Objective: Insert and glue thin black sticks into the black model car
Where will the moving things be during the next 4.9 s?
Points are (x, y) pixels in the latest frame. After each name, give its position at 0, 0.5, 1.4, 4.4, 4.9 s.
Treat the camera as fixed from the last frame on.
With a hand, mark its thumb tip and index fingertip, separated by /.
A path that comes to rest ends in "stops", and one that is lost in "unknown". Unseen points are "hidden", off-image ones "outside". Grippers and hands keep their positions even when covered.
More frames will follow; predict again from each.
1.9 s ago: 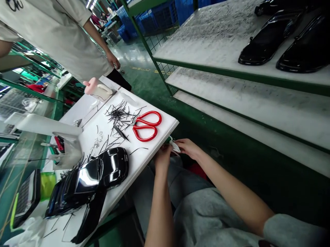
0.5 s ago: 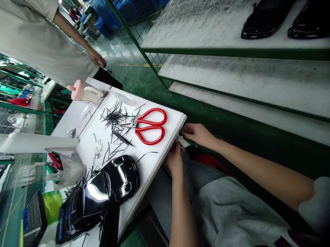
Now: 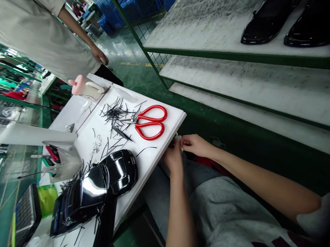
right hand: (182, 148)/(181, 149) (179, 139)/(179, 140) (181, 138)/(182, 139) unknown

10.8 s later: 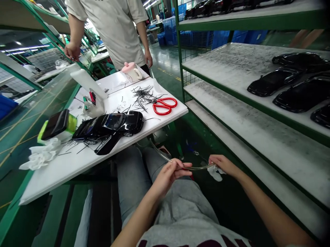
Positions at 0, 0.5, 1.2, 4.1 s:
white cloth: (215, 172) (202, 185) (153, 179) hidden
clear hose with blue nozzle: (195, 168) (172, 177) (130, 171) hidden
left hand: (177, 160)/(183, 168) (144, 162)/(146, 165) (103, 165)/(115, 159) (102, 201)/(104, 200)
right hand: (205, 158)/(209, 165) (196, 177)/(200, 182) (144, 174)/(152, 174) unknown

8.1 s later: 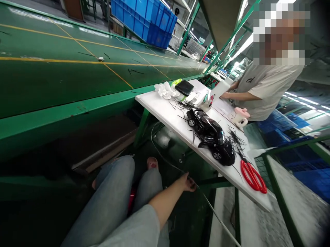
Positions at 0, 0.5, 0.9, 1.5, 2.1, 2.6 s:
clear hose with blue nozzle: (192, 180) (221, 211) outside hidden hidden hidden
left hand: (194, 171)/(195, 174) outside/(208, 246) unknown

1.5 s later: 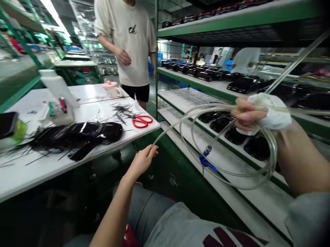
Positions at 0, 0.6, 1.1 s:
white cloth: (271, 112) (230, 108) (208, 106)
clear hose with blue nozzle: (232, 134) (234, 107) (208, 96)
left hand: (159, 146)/(160, 148) (185, 46)/(188, 59) (158, 68)/(158, 71)

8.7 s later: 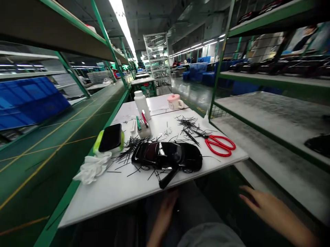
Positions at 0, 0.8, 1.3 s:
black model car: (167, 156) (171, 169) (175, 168)
right hand: (244, 192)/(239, 187) (184, 169)/(182, 144) (184, 172)/(186, 141)

